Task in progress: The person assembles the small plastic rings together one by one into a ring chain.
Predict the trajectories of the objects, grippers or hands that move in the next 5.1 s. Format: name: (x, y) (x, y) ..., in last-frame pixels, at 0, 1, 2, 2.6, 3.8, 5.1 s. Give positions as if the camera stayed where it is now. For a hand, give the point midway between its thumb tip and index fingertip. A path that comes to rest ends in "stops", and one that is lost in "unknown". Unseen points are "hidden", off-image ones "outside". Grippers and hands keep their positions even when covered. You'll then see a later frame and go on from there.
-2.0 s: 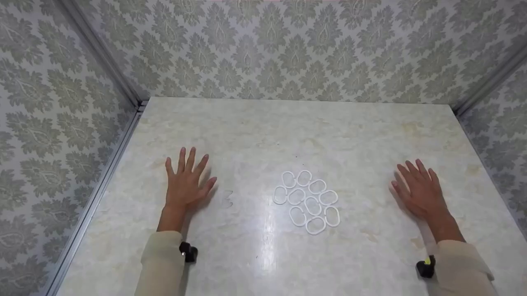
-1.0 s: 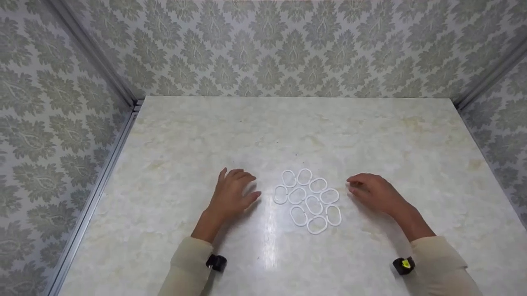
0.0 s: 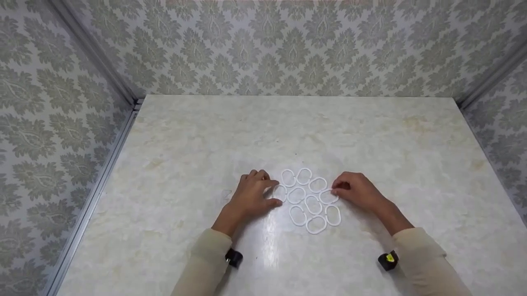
white plastic ring: (279, 193) (272, 194) (271, 189) (267, 189) (290, 186) (288, 187)
white plastic ring: (329, 197) (334, 192) (337, 194) (338, 186) (313, 182) (305, 189)
left hand: (276, 191) (268, 193) (266, 183) (262, 181) (284, 186) (282, 185)
right hand: (327, 188) (331, 185) (332, 187) (333, 181) (313, 176) (302, 183)

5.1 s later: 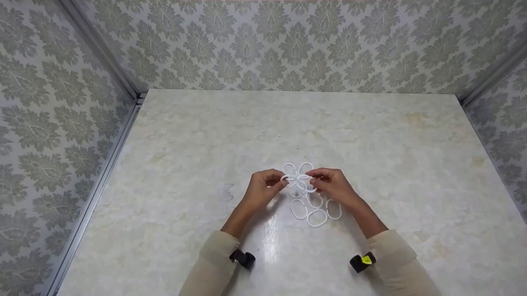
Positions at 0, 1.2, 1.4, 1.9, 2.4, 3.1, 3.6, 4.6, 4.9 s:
white plastic ring: (289, 181) (281, 201) (280, 201) (274, 199) stops
white plastic ring: (306, 183) (296, 192) (295, 192) (288, 190) stops
left hand: (283, 179) (284, 190) (283, 190) (276, 187) (276, 185) stops
right hand: (303, 177) (293, 184) (294, 182) (316, 168) (317, 168) (313, 174) (315, 175) (313, 172) (310, 177)

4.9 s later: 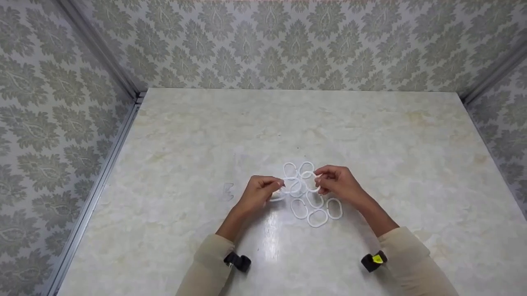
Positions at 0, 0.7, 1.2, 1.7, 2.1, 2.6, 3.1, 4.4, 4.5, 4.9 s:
white plastic ring: (277, 197) (279, 196) (277, 191) (276, 191) (276, 190) (275, 197) (269, 212) hidden hidden hidden
white plastic ring: (291, 186) (292, 184) (287, 177) (285, 177) (285, 177) (286, 185) (286, 207) hidden hidden hidden
white plastic ring: (310, 182) (302, 189) (305, 187) (298, 189) (295, 188) (299, 186) (304, 210) (292, 212) stops
white plastic ring: (299, 209) (299, 209) (299, 209) (299, 209) (299, 209) (299, 209) hidden hidden hidden (308, 203)
left hand: (278, 183) (281, 181) (275, 176) (274, 177) (275, 177) (276, 182) (273, 200) (286, 211) stops
right hand: (310, 177) (302, 184) (308, 185) (297, 188) (294, 189) (300, 184) (302, 204) (293, 203) (295, 201) (304, 200)

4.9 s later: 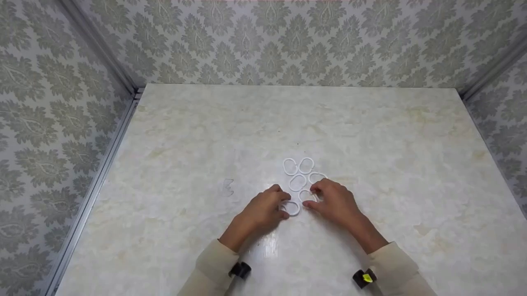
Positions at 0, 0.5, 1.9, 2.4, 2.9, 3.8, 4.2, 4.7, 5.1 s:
left hand: (285, 206) (285, 205) (278, 195) (278, 192) (279, 190) (284, 194) (289, 190) (297, 193) (297, 193)

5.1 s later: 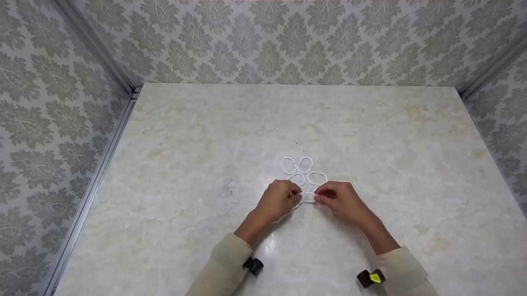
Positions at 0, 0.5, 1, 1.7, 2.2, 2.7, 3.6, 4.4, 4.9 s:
white plastic ring: hidden (325, 193) (325, 194) (326, 189) (328, 189) (318, 194) (312, 195) (316, 193) (322, 192)
right hand: (311, 194) (328, 187) (321, 192) (326, 190) (326, 182) (313, 184) (308, 185) (314, 183) (322, 184)

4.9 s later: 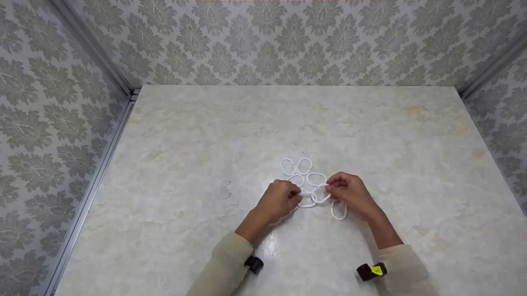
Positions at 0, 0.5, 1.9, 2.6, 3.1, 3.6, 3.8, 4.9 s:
white plastic ring: (339, 210) (339, 210) (339, 210) (339, 210) (339, 210) (341, 208) (342, 205) (329, 185)
left hand: (296, 193) (305, 190) stops
right hand: (321, 185) (323, 190) (323, 194) (340, 188) (333, 206) (334, 206) (335, 204) (325, 176)

